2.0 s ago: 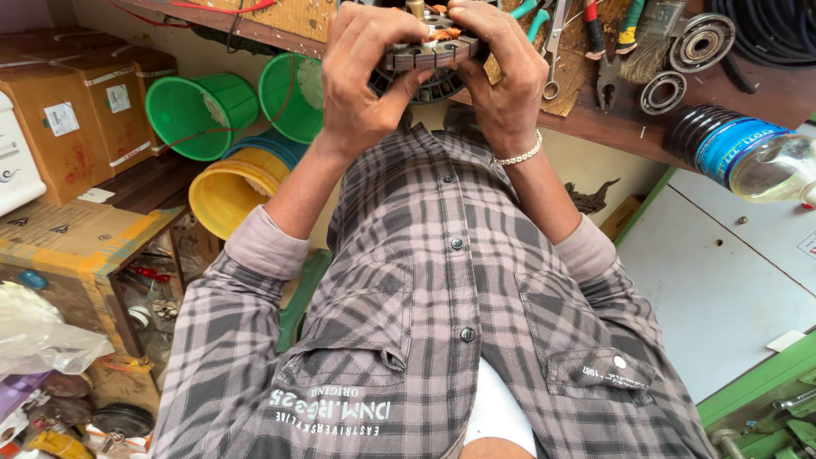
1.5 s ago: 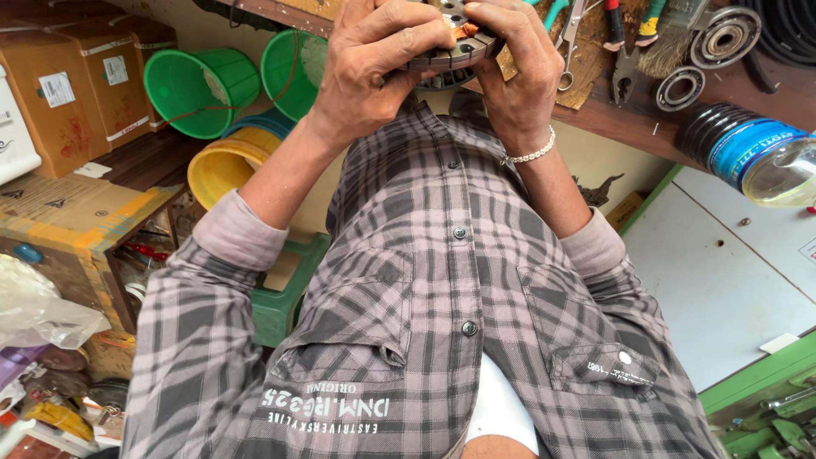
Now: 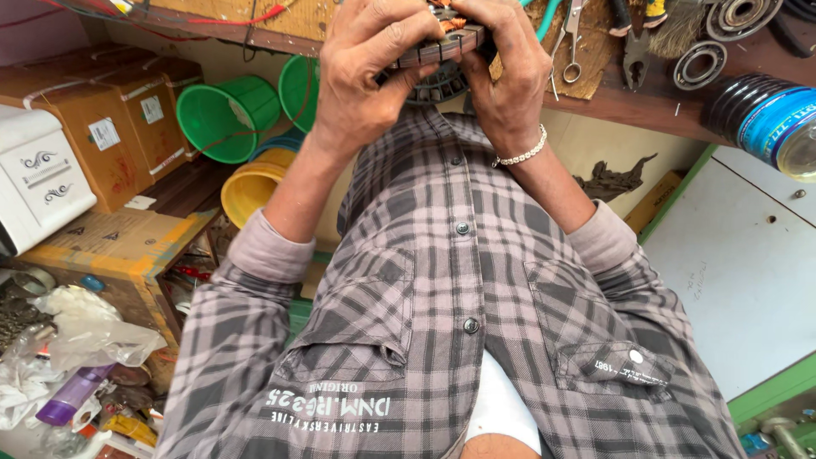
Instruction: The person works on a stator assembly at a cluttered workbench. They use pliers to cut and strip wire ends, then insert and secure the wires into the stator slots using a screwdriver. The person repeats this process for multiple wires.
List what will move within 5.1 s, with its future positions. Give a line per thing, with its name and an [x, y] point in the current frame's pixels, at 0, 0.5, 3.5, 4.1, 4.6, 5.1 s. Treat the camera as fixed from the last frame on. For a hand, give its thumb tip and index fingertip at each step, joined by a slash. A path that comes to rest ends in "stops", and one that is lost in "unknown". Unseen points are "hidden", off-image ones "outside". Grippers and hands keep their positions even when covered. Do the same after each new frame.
stator with copper windings: [433, 36] [435, 56] [411, 7] [419, 9] hidden hidden
green-handled screwdriver: hidden hidden outside outside outside [534, 4]
left hand: [431, 64]/[432, 26] [427, 46]/[432, 35] [416, 12]/outside [417, 12]/outside unknown
right hand: [455, 41]/[463, 4] [448, 58]/[457, 24] outside outside outside [510, 14]/outside

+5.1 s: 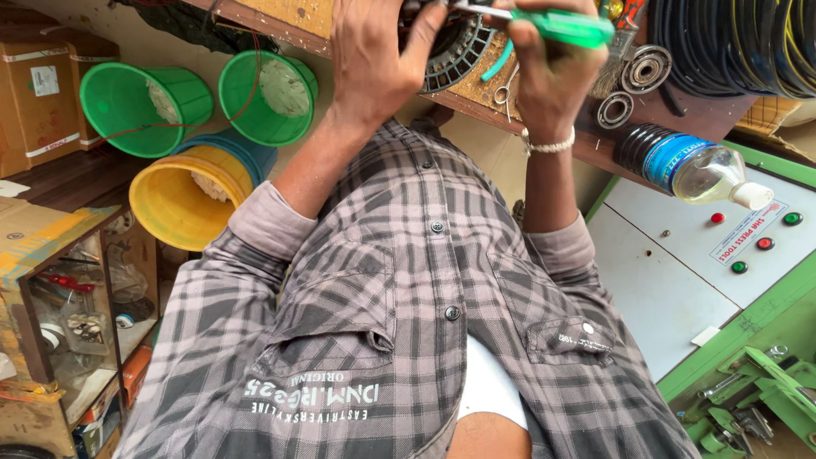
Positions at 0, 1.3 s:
green-handled screwdriver: [546, 22] [535, 47]
right hand: [529, 25]/[529, 10] [498, 44]/[514, 25]

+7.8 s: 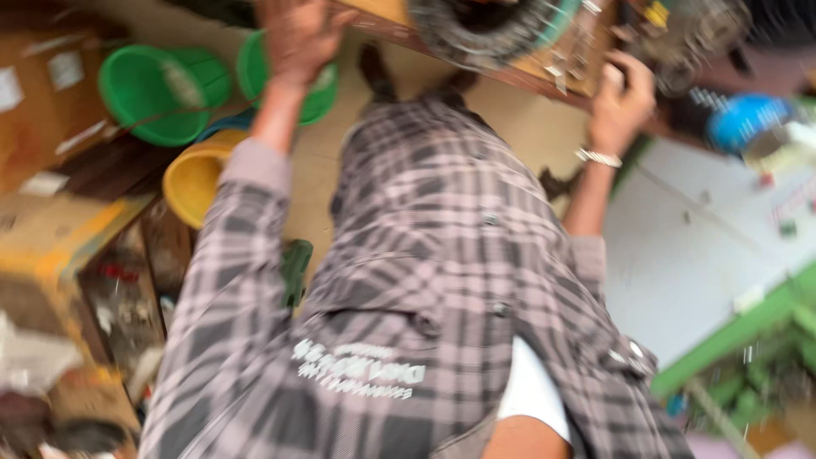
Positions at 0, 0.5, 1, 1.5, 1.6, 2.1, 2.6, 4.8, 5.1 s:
metal scissors: [570, 54] [574, 63] [592, 76] [585, 92] [564, 91] [542, 96] [563, 97] [564, 86] [596, 53]
small white insulation paper piece: hidden hidden outside [557, 8] [560, 15] [538, 21] hidden hidden [469, 47]
right hand: [615, 68]/[615, 58] [583, 66]/[603, 62] [564, 122]/[610, 91] [533, 177]/[537, 128] [518, 188]/[505, 126] [506, 190]/[490, 131] [513, 160]/[508, 123] [520, 153]/[518, 119] [578, 90]/[604, 84]

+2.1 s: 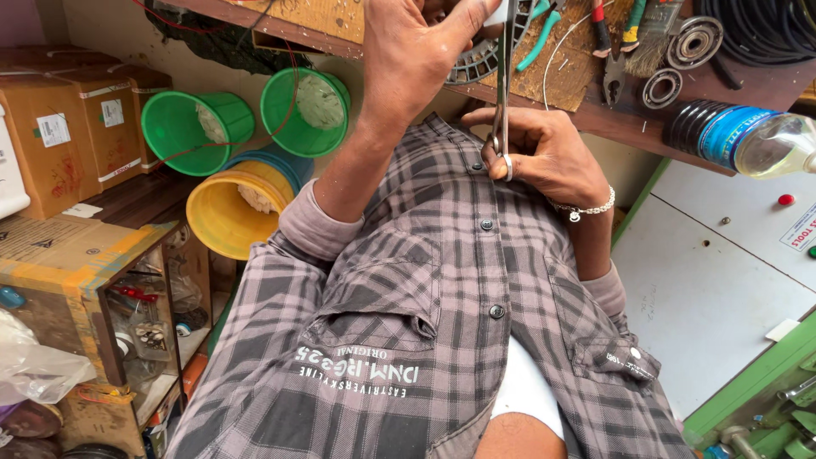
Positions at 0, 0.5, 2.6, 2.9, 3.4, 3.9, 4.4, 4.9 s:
metal scissors: [504, 79] [524, 79] [525, 71] [571, 58] [554, 25] stops
small white insulation paper piece: [495, 13] hidden hidden [435, 40] [470, 71] [472, 73] [480, 46] [494, 65]
left hand: outside/[482, 8] outside [456, 2]/outside [430, 46]/[430, 40] [457, 75]/[457, 72] [463, 70]/[467, 70] [477, 47]/[468, 47] [487, 69]/[489, 52]
right hand: [482, 173]/[467, 123] [489, 147]/[483, 116] [498, 146]/[496, 115] [560, 96]/[585, 89] [474, 72]/[479, 52] [475, 72]/[484, 74] [484, 41]/[487, 34] [503, 57]/[513, 40]

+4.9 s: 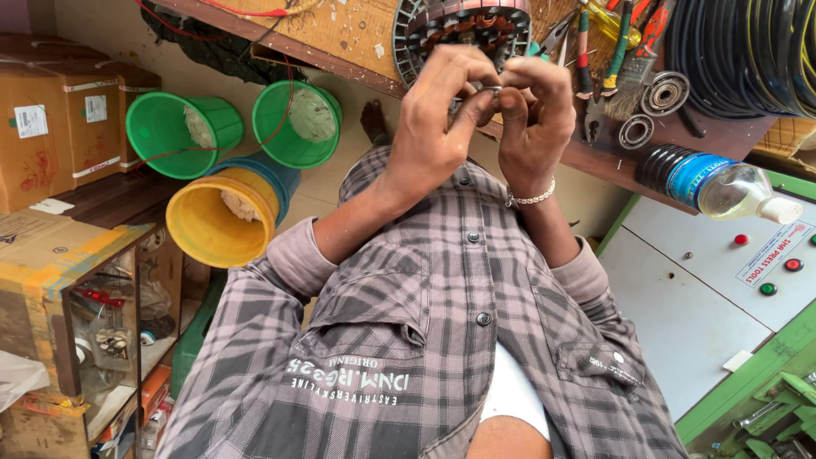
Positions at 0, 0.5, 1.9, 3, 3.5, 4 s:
small white insulation paper piece: [493, 89] [469, 107] [484, 96] [517, 95] hidden hidden
left hand: [488, 92]/[491, 77] [463, 109]/[465, 101] [475, 98]/[474, 92] [461, 98]/[460, 62] unknown
right hand: [501, 82]/[510, 67] [473, 105]/[482, 95] [485, 96]/[499, 89] [521, 95]/[529, 85] [525, 16]/[535, 14] [513, 3]/[523, 3]

